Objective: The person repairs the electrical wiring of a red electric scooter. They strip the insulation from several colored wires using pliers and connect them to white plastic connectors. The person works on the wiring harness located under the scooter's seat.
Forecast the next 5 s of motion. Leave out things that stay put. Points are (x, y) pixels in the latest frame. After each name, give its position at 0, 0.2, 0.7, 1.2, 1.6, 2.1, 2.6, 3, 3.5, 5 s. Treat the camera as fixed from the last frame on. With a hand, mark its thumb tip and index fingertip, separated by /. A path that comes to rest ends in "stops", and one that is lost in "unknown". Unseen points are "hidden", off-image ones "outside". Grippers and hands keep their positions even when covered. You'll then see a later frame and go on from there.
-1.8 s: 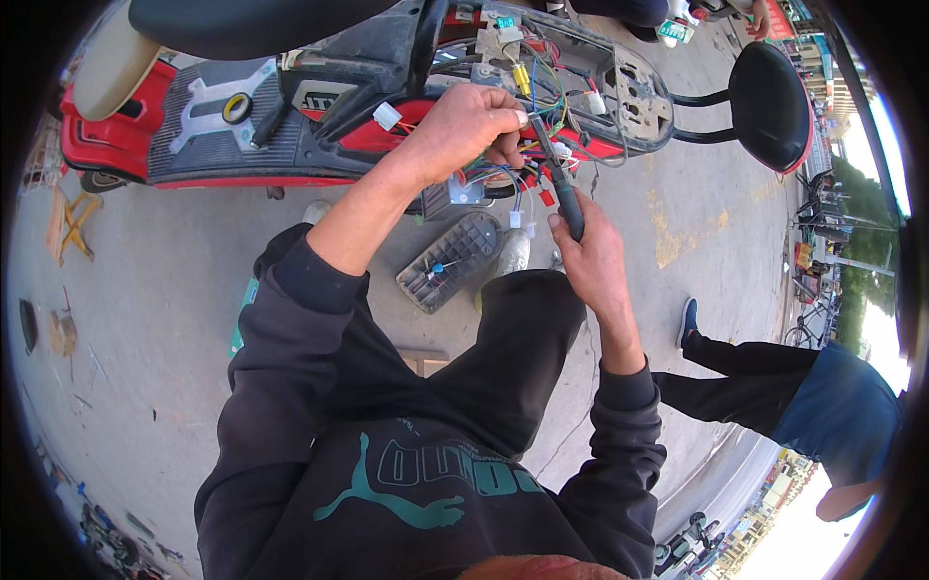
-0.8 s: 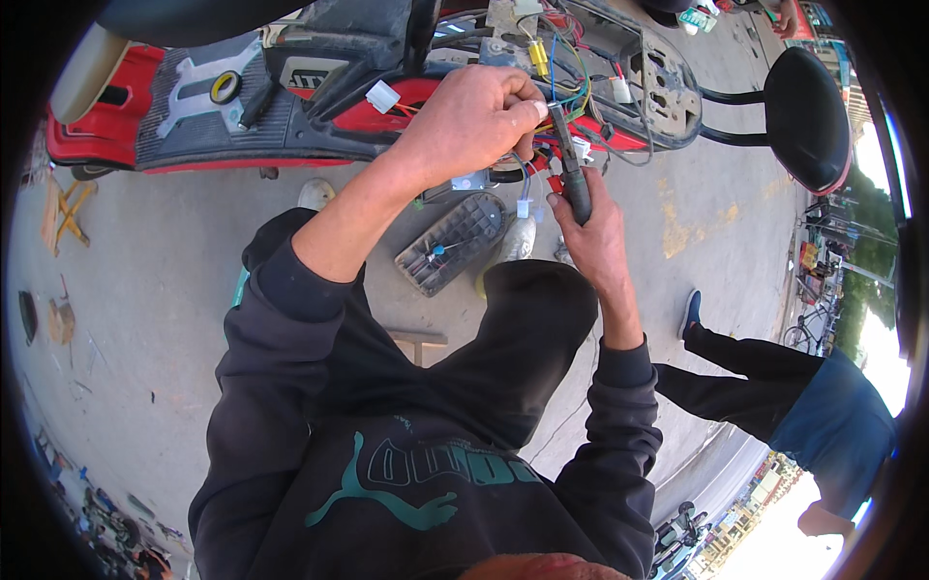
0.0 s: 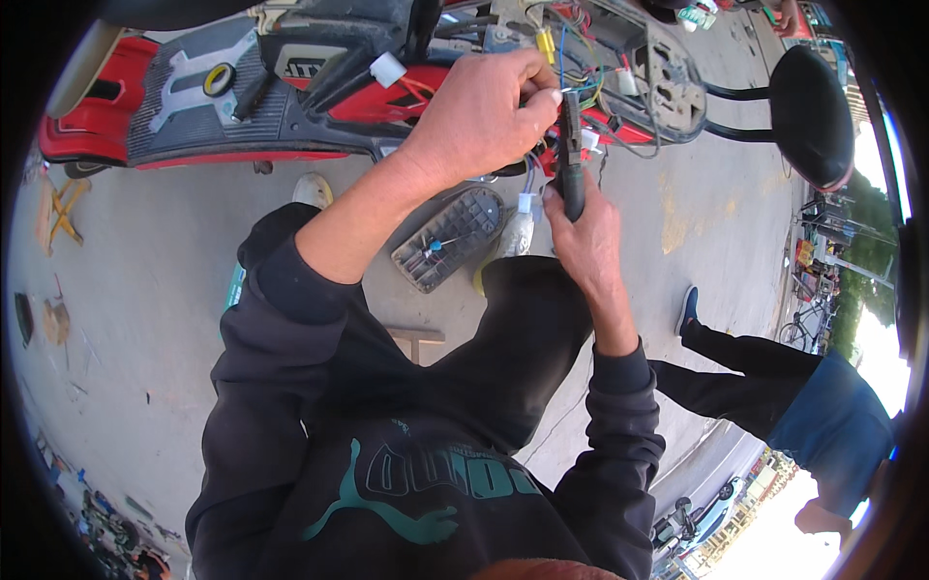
left hand: (553, 94)/(541, 101) (551, 93)/(543, 89) (551, 96)/(540, 87) (549, 94)/(538, 86) (555, 107)/(556, 105) (549, 100)/(549, 102) (549, 109)/(550, 102) (549, 112)/(548, 103) (549, 110)/(550, 106) (530, 123)/(544, 95)
right hand: (547, 188)/(560, 173) (547, 208)/(546, 198) (569, 214)/(584, 184) (567, 193)/(579, 186) (558, 210)/(566, 196) (559, 207)/(552, 192) (554, 199)/(559, 194) (548, 194)/(548, 182) (548, 196)/(555, 172) (553, 203)/(560, 168)

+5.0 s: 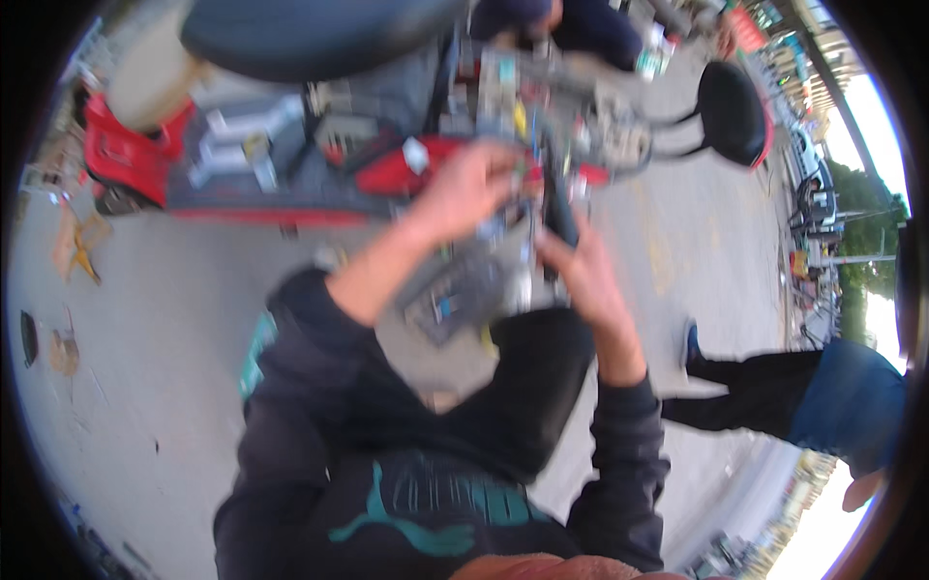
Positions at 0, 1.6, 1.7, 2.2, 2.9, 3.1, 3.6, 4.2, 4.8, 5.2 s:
black-handled pliers: (556, 203) (561, 269) (560, 269) (560, 280) hidden hidden hidden hidden hidden hidden
colored wiring harness with connectors: (511, 203) (519, 213) (518, 214) (518, 223) (513, 217) (513, 214) (511, 209) stops
left hand: (513, 183)/(522, 160) (521, 174)/(521, 168) (522, 173)/(522, 167) (530, 174)/(532, 158) (518, 172)/(510, 173) (503, 172)/(491, 175) (507, 168)/(496, 166) (503, 166)/(496, 166) (504, 166)/(492, 172) (502, 166)/(497, 160)
right hand: (537, 239)/(540, 214) (552, 298)/(537, 267) (551, 298)/(535, 267) (558, 311)/(543, 275) (522, 370)/(533, 368) (607, 261)/(617, 241) (527, 167)/(525, 153) stops

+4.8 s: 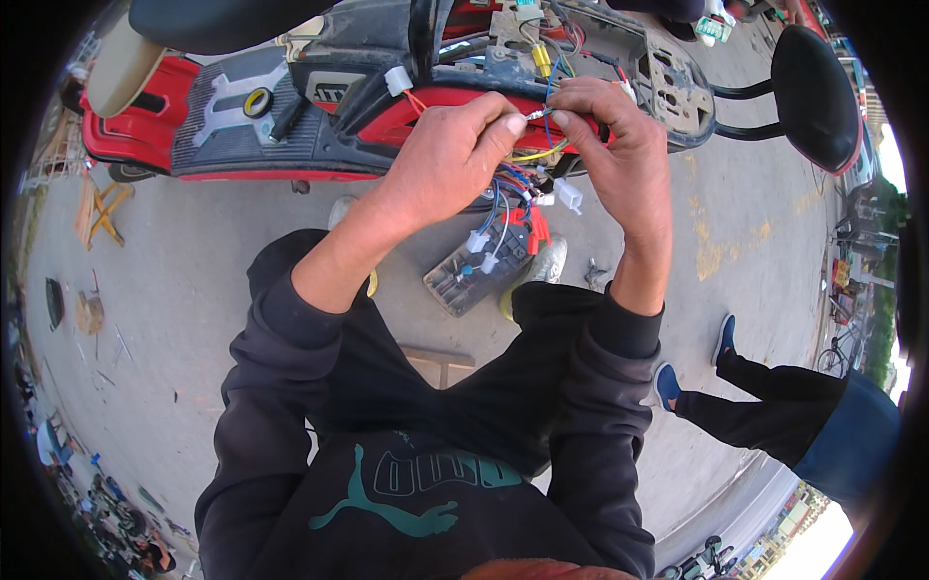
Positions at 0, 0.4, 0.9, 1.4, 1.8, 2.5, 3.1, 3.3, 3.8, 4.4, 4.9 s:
left hand: (521, 120)/(509, 127) (520, 121)/(516, 113) (523, 122)/(519, 118) (507, 123)/(519, 104) (510, 125)/(515, 111) (514, 127)/(517, 122) (525, 126)/(522, 125) (529, 131)/(524, 131) (532, 130)/(529, 127) (522, 120)/(523, 111) (497, 147)/(515, 151)
right hand: (561, 118)/(560, 98) (553, 117)/(551, 97) (545, 130)/(536, 109) (560, 134)/(545, 105) (562, 119)/(560, 102) (559, 120)/(561, 110) (556, 120)/(555, 109) (558, 118)/(559, 107) (570, 120)/(561, 101) (607, 107)/(602, 82) (536, 177)/(541, 163)

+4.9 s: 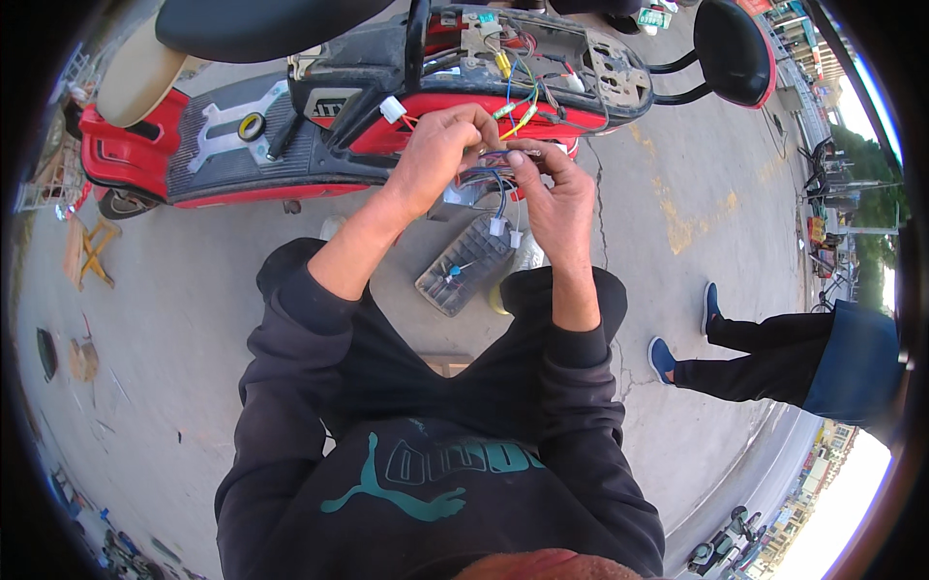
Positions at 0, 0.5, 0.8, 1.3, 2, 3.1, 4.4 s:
colored wiring harness with connectors: (499, 168) (496, 184) (514, 188) (537, 212) (511, 197) (449, 181) (447, 183)
left hand: (477, 137)/(490, 140) (490, 134)/(489, 132) (504, 181)/(515, 157) (518, 203)/(519, 192) (498, 159)/(505, 149) (473, 99)/(473, 96) (466, 107)/(473, 102)
right hand: (510, 158)/(512, 147) (517, 172)/(513, 169) (527, 178)/(531, 179) (517, 119)/(505, 99) (505, 78)/(501, 71) (509, 80)/(507, 64) (503, 101)/(498, 97)

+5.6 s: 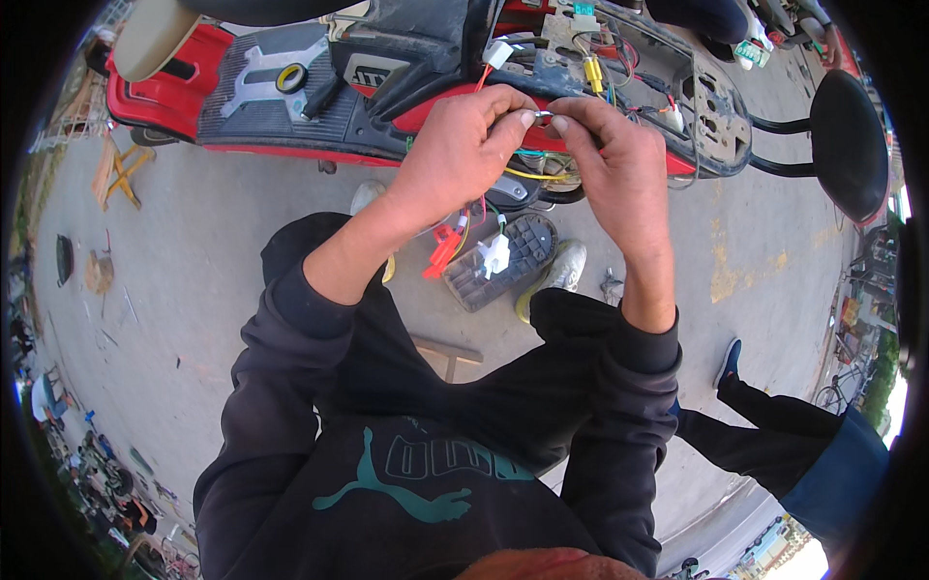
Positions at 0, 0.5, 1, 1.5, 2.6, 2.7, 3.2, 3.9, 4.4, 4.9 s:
black-handled pliers: hidden hidden hidden hidden hidden hidden (644, 358) (633, 178) (603, 179) (601, 178)
colored wiring harness with connectors: (488, 203) (489, 204) (489, 206) (492, 210) (499, 204) (513, 207) (535, 197) stops
left hand: (530, 119)/(526, 117) (532, 115)/(530, 118) (539, 121)/(534, 123) (535, 127)/(530, 125) (509, 113)/(512, 87) (526, 106)/(531, 114) (567, 109)/(566, 118) (566, 106)/(571, 123) (571, 113)/(567, 138) (573, 113)/(569, 137)
right hand: (563, 122)/(559, 109) (566, 124)/(568, 111) (572, 128)/(567, 112) (571, 134)/(564, 114) (495, 383)/(492, 384) (496, 379)/(498, 384) (616, 357)/(614, 357) (628, 232)/(642, 197) (591, 226)/(607, 195) (582, 222)/(593, 207)

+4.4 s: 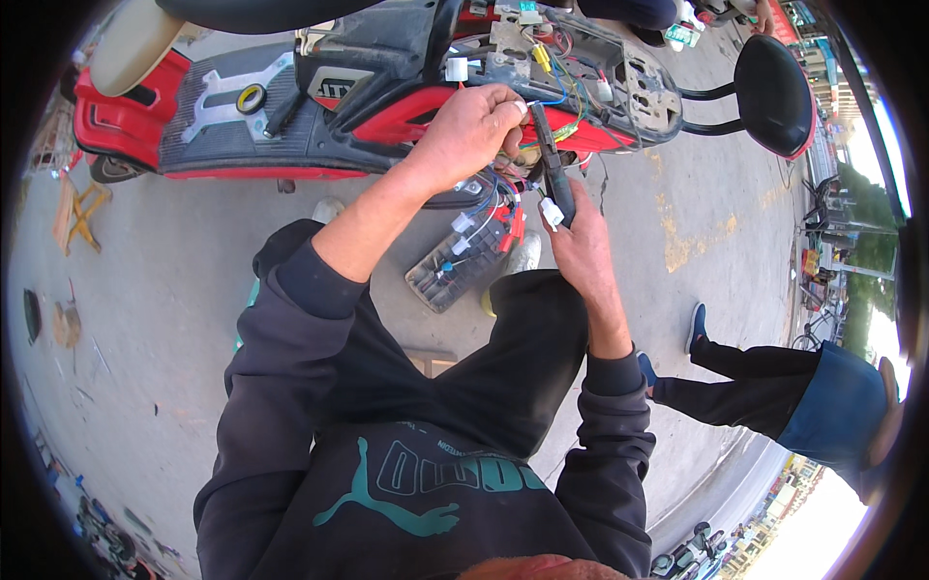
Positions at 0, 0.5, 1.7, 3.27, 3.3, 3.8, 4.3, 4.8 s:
colored wiring harness with connectors: (505, 186) (502, 185) (505, 187) (492, 201) stops
left hand: (521, 106)/(518, 129) (523, 106)/(520, 128) (526, 109)/(527, 126) (514, 131)/(513, 122) (514, 132)/(513, 123) (516, 129)/(513, 124) (522, 131)/(518, 129) (520, 120)/(515, 117)
right hand: (547, 207)/(558, 178) (539, 204)/(547, 190) (519, 196)/(538, 177) (524, 227)/(522, 198) (522, 227)/(520, 200) (522, 220)/(530, 208) (511, 215)/(523, 206) (516, 195)/(524, 199)

